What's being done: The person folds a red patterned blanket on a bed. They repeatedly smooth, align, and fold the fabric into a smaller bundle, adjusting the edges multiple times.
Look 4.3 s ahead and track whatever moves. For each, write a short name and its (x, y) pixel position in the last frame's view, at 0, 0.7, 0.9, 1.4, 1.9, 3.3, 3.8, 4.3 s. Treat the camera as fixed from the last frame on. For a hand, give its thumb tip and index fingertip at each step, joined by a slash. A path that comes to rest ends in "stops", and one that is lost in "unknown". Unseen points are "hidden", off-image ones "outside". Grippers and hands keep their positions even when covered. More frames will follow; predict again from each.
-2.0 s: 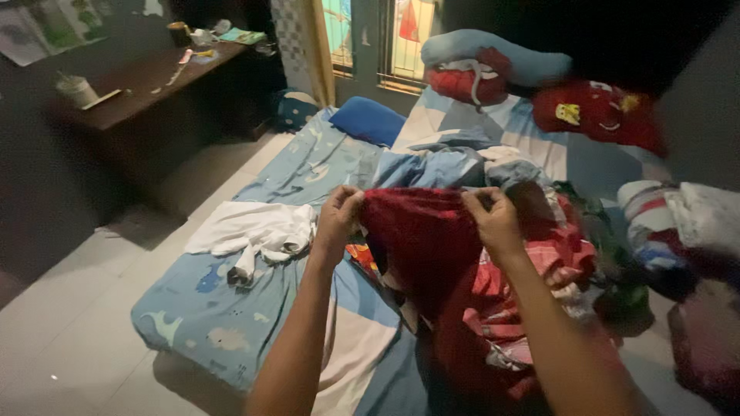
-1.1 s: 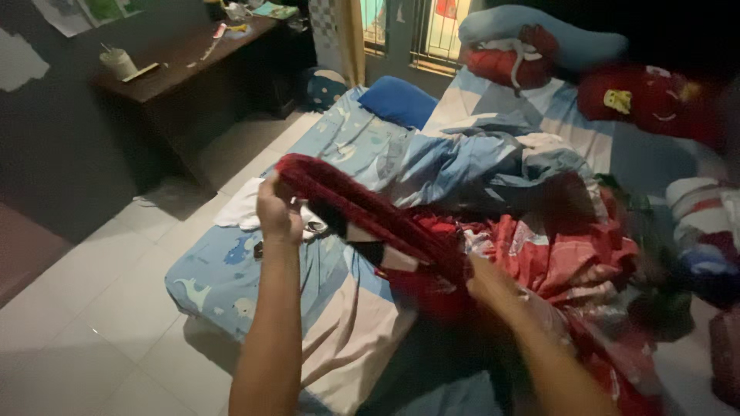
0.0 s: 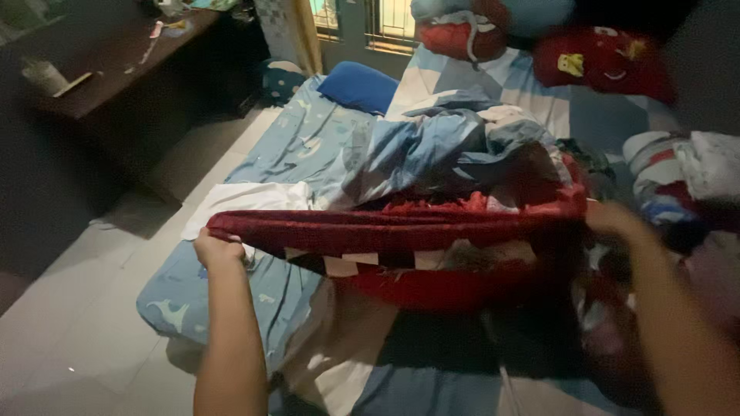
red patterned blanket: (445, 254) (455, 252) (456, 254) (449, 259) (446, 250) (449, 240) (451, 242) (429, 230)
left hand: (206, 225)/(212, 215) (431, 204)/(427, 184) (452, 180)/(456, 184) (385, 174)/(397, 174) (375, 199)/(362, 195) (390, 206)/(381, 216) (418, 219)/(424, 233) (363, 147)/(386, 138)
right hand: (576, 215)/(586, 211) (481, 172)/(476, 179) (490, 188)/(486, 184) (508, 227)/(513, 216) (500, 216)/(499, 208) (487, 160)/(477, 143) (468, 172)/(465, 173) (410, 265)/(445, 207)

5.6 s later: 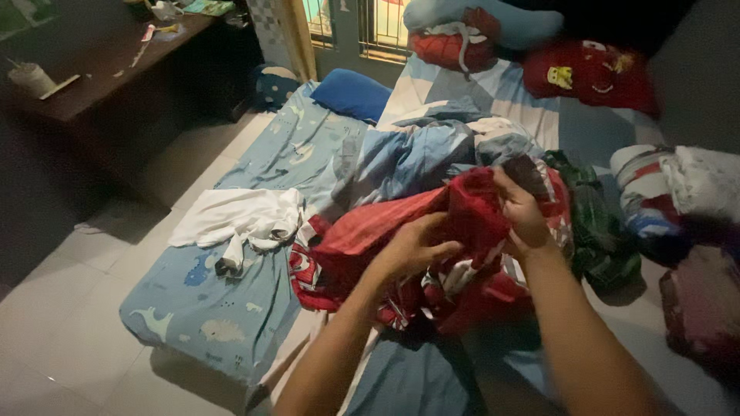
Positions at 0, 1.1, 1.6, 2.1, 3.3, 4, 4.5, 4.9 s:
red patterned blanket: (445, 254) (440, 257) (435, 256) (401, 255) (387, 251) (392, 252) (390, 235) (404, 258)
left hand: (457, 247)/(456, 223) (412, 222)/(412, 215) (396, 200)/(397, 200) (261, 165)/(272, 170) (179, 209)/(187, 202) (190, 233)/(200, 224) (218, 236)/(227, 226) (206, 237)/(212, 227)
right hand: (502, 167)/(471, 172) (503, 167)/(471, 169) (473, 177)/(447, 181) (419, 239)/(409, 233) (410, 244)/(407, 229) (435, 187)/(434, 198) (419, 185)/(446, 153) (407, 283)/(415, 254)

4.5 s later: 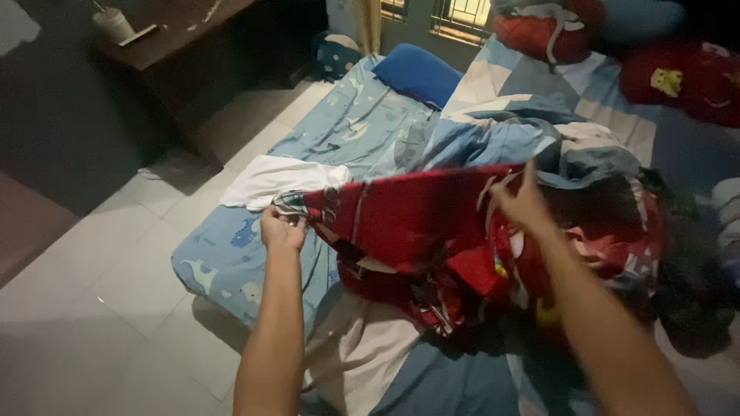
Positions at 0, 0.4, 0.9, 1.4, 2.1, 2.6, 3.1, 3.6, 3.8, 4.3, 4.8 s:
red patterned blanket: (451, 237) (458, 261) (458, 261) (457, 259) (458, 267) (458, 264) (462, 259) (476, 265) (472, 272) (456, 259) (451, 259)
left hand: (273, 207)/(282, 198) (260, 205)/(267, 196) (254, 208)/(258, 195) (262, 222)/(271, 209) (264, 226)/(271, 214) (259, 221)/(267, 208) (229, 221)/(236, 206) (392, 257)/(393, 239) (402, 237)/(403, 234) (330, 200)/(336, 205) (313, 206)/(312, 208)
right hand: (495, 188)/(532, 156) (461, 291)/(474, 262) (531, 258)/(527, 252) (534, 228)/(540, 215) (474, 289)/(478, 259) (505, 284)/(509, 264) (539, 224)/(539, 223) (423, 229)/(423, 225) (435, 235)/(441, 219) (534, 277)/(550, 250) (547, 255)/(550, 260)

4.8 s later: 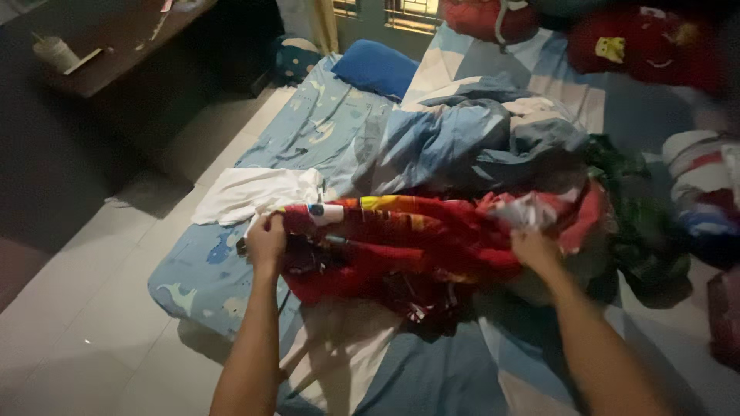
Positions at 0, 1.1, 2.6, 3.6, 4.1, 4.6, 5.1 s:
red patterned blanket: (422, 248) (426, 258) (465, 275) (532, 332) (497, 324) (512, 310) (527, 317)
left hand: (277, 214)/(278, 216) (382, 268)/(374, 280) (462, 272)/(460, 247) (733, 357)/(728, 334) (737, 301)/(725, 300) (710, 265)/(692, 263) (690, 263)/(666, 253)
right hand: (515, 233)/(519, 237) (528, 218)/(525, 217) outside/(737, 277) outside outside outside outside

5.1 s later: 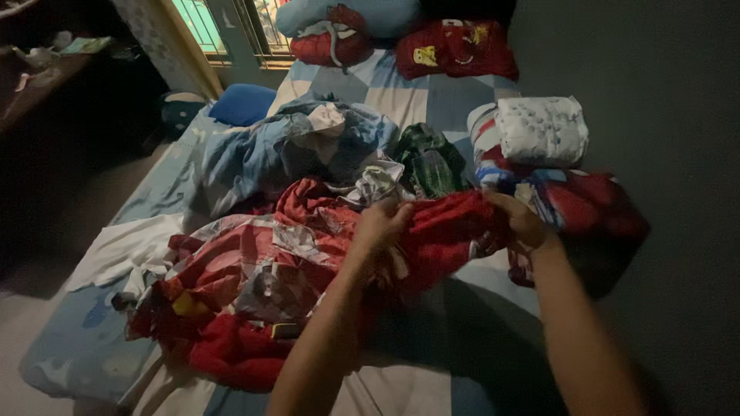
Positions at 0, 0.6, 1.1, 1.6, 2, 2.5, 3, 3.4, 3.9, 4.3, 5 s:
red patterned blanket: (295, 277) (292, 281) (284, 281) (282, 279) (285, 279) (283, 281) (281, 277) (279, 280) (278, 278) (275, 277) (309, 275)
left hand: (408, 204)/(400, 201) (422, 244)/(428, 225) (431, 231)/(420, 221) (393, 206)/(400, 210) (401, 214)/(406, 225) (392, 206)/(399, 216) (397, 207)/(413, 212) (400, 207)/(415, 211) (421, 219)/(398, 203) (384, 196)/(400, 194) (410, 270)/(416, 279)
right hand: (493, 195)/(475, 196) (492, 190)/(481, 187) (496, 190)/(475, 197) (491, 189)/(471, 187) (492, 172)/(494, 170) (469, 188)/(469, 178) (449, 216)/(448, 206) (438, 216)/(441, 216) (453, 200)/(453, 198) (433, 234)/(437, 210) (506, 197)/(513, 169)

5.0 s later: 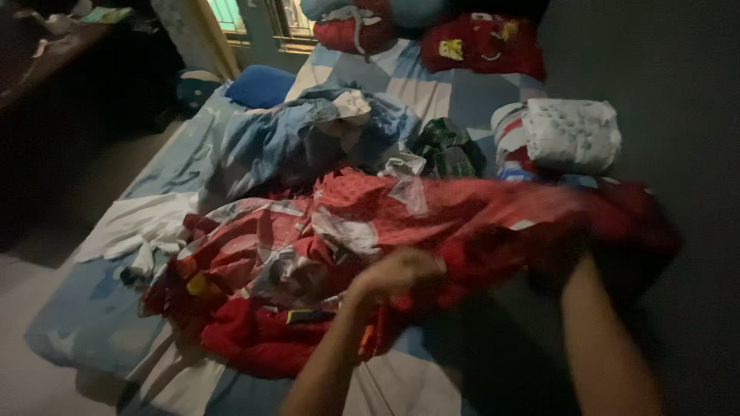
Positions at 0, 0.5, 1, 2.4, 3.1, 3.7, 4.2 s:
red patterned blanket: (335, 266) (359, 270) (347, 267) (339, 269) (331, 272) (325, 274) (324, 272)
left hand: (439, 268)/(443, 278) (488, 316)/(492, 317) (417, 333)/(426, 328) (511, 273)/(492, 248) (428, 232)/(431, 237) (428, 229)/(433, 244) (423, 218)/(432, 227)
right hand: (543, 202)/(550, 174) (563, 239)/(572, 216) (505, 299)/(535, 280) (531, 231)/(516, 205) (491, 258)/(489, 238) (523, 219)/(536, 214) (448, 279)/(458, 243)

